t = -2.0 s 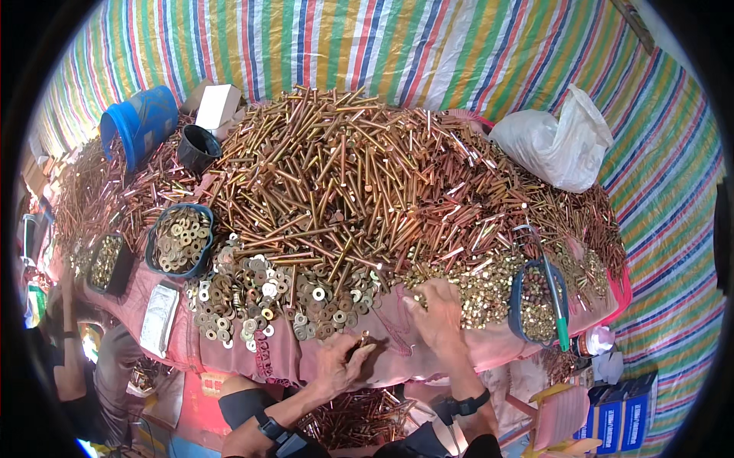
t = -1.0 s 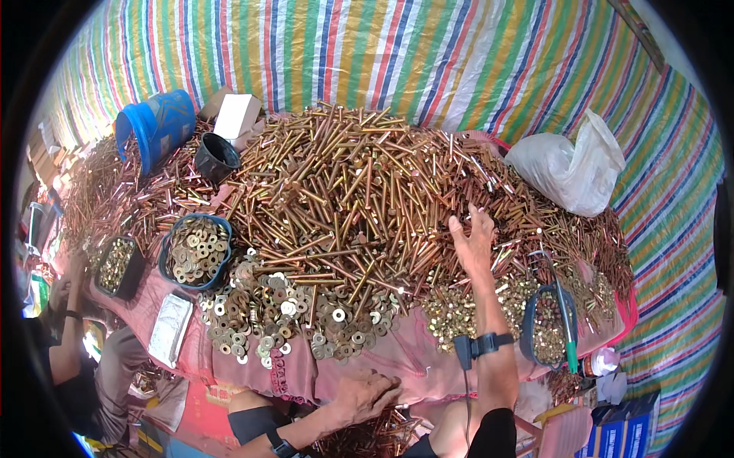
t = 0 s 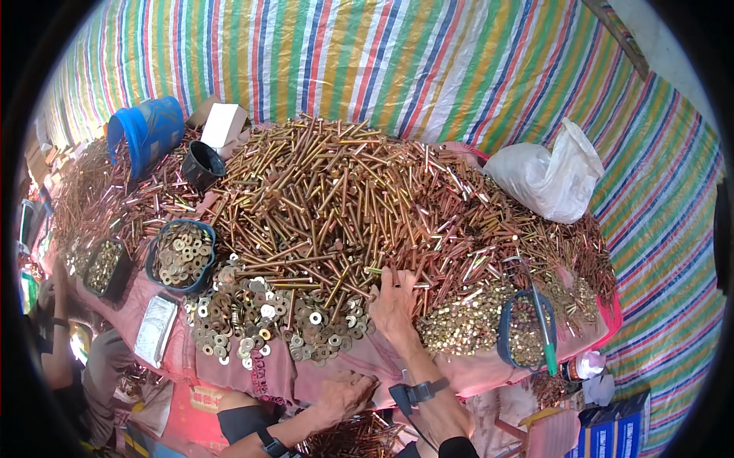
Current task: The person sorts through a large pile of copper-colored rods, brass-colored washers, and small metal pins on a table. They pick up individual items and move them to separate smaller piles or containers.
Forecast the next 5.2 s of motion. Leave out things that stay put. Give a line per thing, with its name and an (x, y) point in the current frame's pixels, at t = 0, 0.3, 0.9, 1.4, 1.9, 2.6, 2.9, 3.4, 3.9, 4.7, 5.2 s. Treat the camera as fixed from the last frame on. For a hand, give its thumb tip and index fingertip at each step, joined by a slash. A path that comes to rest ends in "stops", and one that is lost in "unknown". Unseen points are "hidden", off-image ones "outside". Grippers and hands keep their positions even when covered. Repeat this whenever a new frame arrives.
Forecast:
long brass bolt: hidden hidden hidden hidden hidden (369, 313) (333, 354) (315, 352) (348, 365) (348, 362) (362, 367)
left hand: (370, 396)/(372, 383) (371, 396)/(373, 383) (378, 392)/(377, 382) (373, 390)/(375, 377) (372, 394)/(375, 378) (368, 364)/(366, 352) (338, 353)/(344, 359) (325, 357)/(330, 359) (354, 371)/(355, 366) (353, 368)/(351, 354) (364, 372)/(368, 361)
right hand: (374, 293)/(387, 269) (375, 312)/(371, 289) (401, 227)/(424, 218) (392, 257)/(409, 250) (387, 290)/(402, 258) (387, 334)/(394, 328) (357, 372)/(360, 363) (350, 353)/(354, 342) (354, 361)/(354, 361) (361, 338)/(370, 328) (370, 358)/(387, 321)

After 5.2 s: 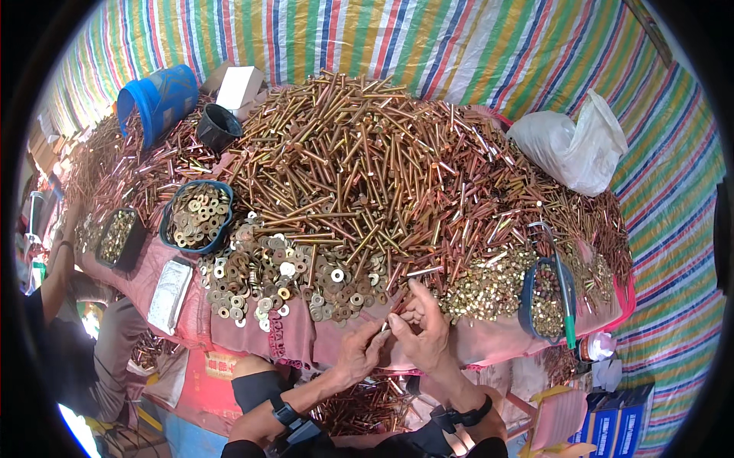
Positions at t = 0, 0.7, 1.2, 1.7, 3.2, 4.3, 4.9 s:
copper-colored metal sleeve: (400, 307) (411, 312) (380, 333) (377, 330) (390, 319) hidden hidden
small brass cone nut: hidden hidden hidden (425, 306) (404, 312) hidden hidden
right hand: (393, 319)/(413, 279) (401, 324)/(424, 290) (387, 340)/(387, 324) (427, 312)/(434, 310) (411, 313)/(402, 305) (381, 334)/(387, 315) (380, 342)/(392, 327)

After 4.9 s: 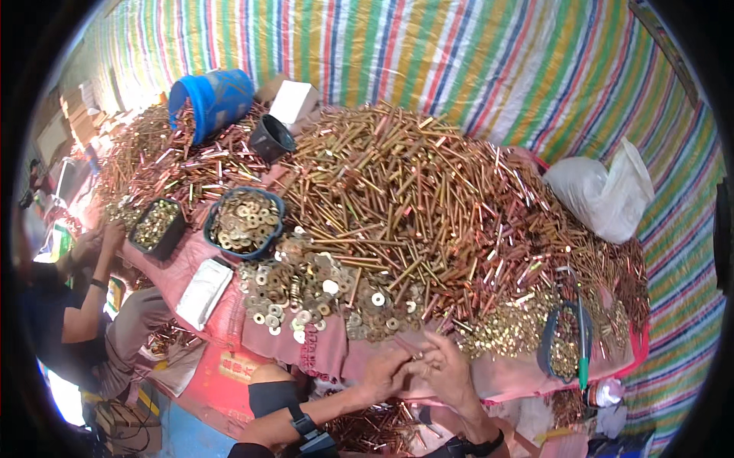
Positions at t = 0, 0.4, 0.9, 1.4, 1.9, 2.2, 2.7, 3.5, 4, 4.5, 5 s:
long brass bolt: hidden hidden hidden (432, 297) (388, 343) (396, 348) (403, 357) (406, 353) (417, 357) (403, 345) (411, 355)
copper-colored metal sleeve: hidden hidden hidden hidden hidden hidden hidden (439, 338) (438, 347) (404, 350) (409, 356)
left hand: (413, 367)/(419, 353) (415, 375)/(416, 367) (419, 396)/(414, 388) (404, 360)/(405, 349) (394, 350)/(392, 348) (399, 355)/(398, 352) (406, 359)/(406, 356) (409, 361)/(413, 350) (414, 364)/(422, 352) (411, 358)/(411, 341) (416, 363)/(411, 361)
right hand: (409, 366)/(422, 353) (414, 367)/(423, 363) (407, 311)/(398, 295) (438, 306)/(443, 298) (414, 332)/(422, 332) (417, 328)/(425, 330) (417, 348)/(415, 359) (446, 327)/(449, 337) (439, 347)/(445, 331) (463, 345)/(466, 338) (450, 343)/(457, 338)

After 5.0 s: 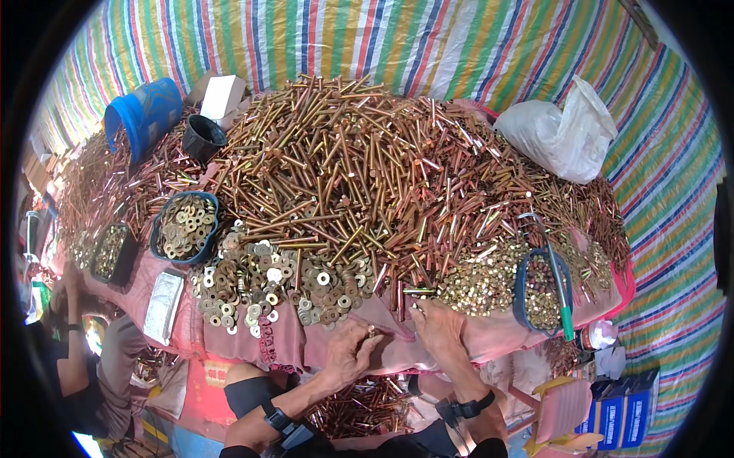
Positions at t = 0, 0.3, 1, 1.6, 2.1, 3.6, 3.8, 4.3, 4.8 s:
long brass bolt: hidden hidden hidden hidden hidden (375, 266) (373, 269) (376, 340) (359, 335)
small brass cone nut: (414, 306) (417, 311) (383, 330) (390, 335) hidden hidden hidden hidden hidden
left hand: (379, 339)/(373, 338) (379, 339)/(374, 338) (377, 340)/(377, 333) (374, 343)/(376, 338) (376, 345)/(377, 335) (387, 370)/(385, 362) (381, 357)/(383, 351) (361, 343)/(368, 328) (366, 340)/(365, 338)
right hand: (415, 311)/(421, 305) (412, 311)/(420, 303) (379, 334)/(375, 317) (371, 341)/(380, 327) (377, 345)/(373, 330) (369, 281)/(381, 273) (372, 282)/(385, 280) (378, 329)/(378, 334) (372, 309)/(375, 298)

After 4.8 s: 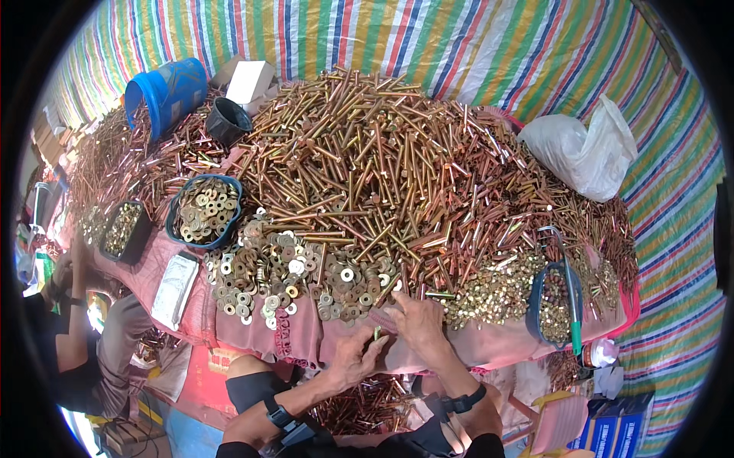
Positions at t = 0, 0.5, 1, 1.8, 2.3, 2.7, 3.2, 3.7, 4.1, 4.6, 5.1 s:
long brass bolt: (376, 334) (386, 330) (382, 331) (388, 330) (389, 331) (389, 330) (388, 330) (394, 334) (389, 338) (399, 337) (392, 344)
copper-colored metal sleeve: hidden hidden hidden (413, 306) (392, 330) (389, 333) (387, 333) hidden hidden hidden hidden
small brass cone nut: hidden hidden hidden hidden hidden (441, 318) (439, 316) (399, 330) hidden hidden hidden
left hand: (383, 339)/(382, 337) (390, 336)/(391, 337) (387, 338)/(387, 332) (389, 341)/(394, 327) (392, 341)/(394, 326) (393, 341)/(392, 330) (391, 340)/(392, 324) (392, 341)/(396, 325) (392, 343)/(395, 333) (392, 347)/(392, 336) (394, 349)/(391, 342)
right hand: (390, 309)/(395, 298) (400, 323)/(401, 332) (394, 316)/(396, 315) (412, 308)/(413, 292) (395, 338)/(393, 316) (446, 318)/(448, 309) (430, 318)/(436, 310) (402, 333)/(398, 321) (399, 337)/(395, 330) (393, 343)/(394, 325) (395, 341)/(400, 336)

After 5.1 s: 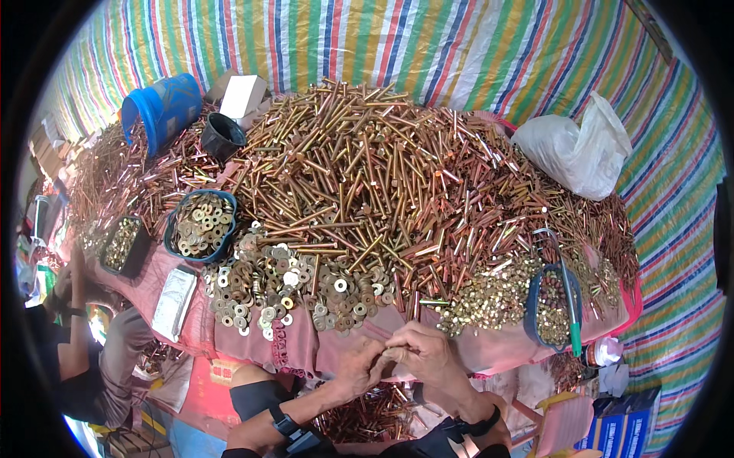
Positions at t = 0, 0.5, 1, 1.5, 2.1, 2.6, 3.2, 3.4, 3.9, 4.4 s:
long brass bolt: (315, 276) (315, 277) (313, 279) (332, 303) (383, 336) (390, 342) (385, 335) (387, 333) (391, 334) (387, 345)
copper-colored metal sleeve: hidden hidden hidden hidden hidden hidden (412, 307) (423, 314) (409, 326) (389, 341)
left hand: (391, 357)/(388, 350) (323, 304)/(315, 298) (311, 289)/(312, 299) (339, 325)/(346, 309) (385, 338)/(382, 339) (386, 343)/(385, 340) (390, 342)/(391, 329) (391, 339)/(393, 330) (391, 341)/(395, 335) (394, 348)/(396, 334)
right hand: (390, 349)/(394, 344) (386, 324)/(394, 325) (379, 320)/(376, 312) (372, 307)/(377, 294) (391, 315)/(390, 314) (401, 320)/(401, 320) (407, 319)/(417, 318) (419, 322)/(420, 318) (421, 316)/(422, 319) (385, 329)/(392, 295)

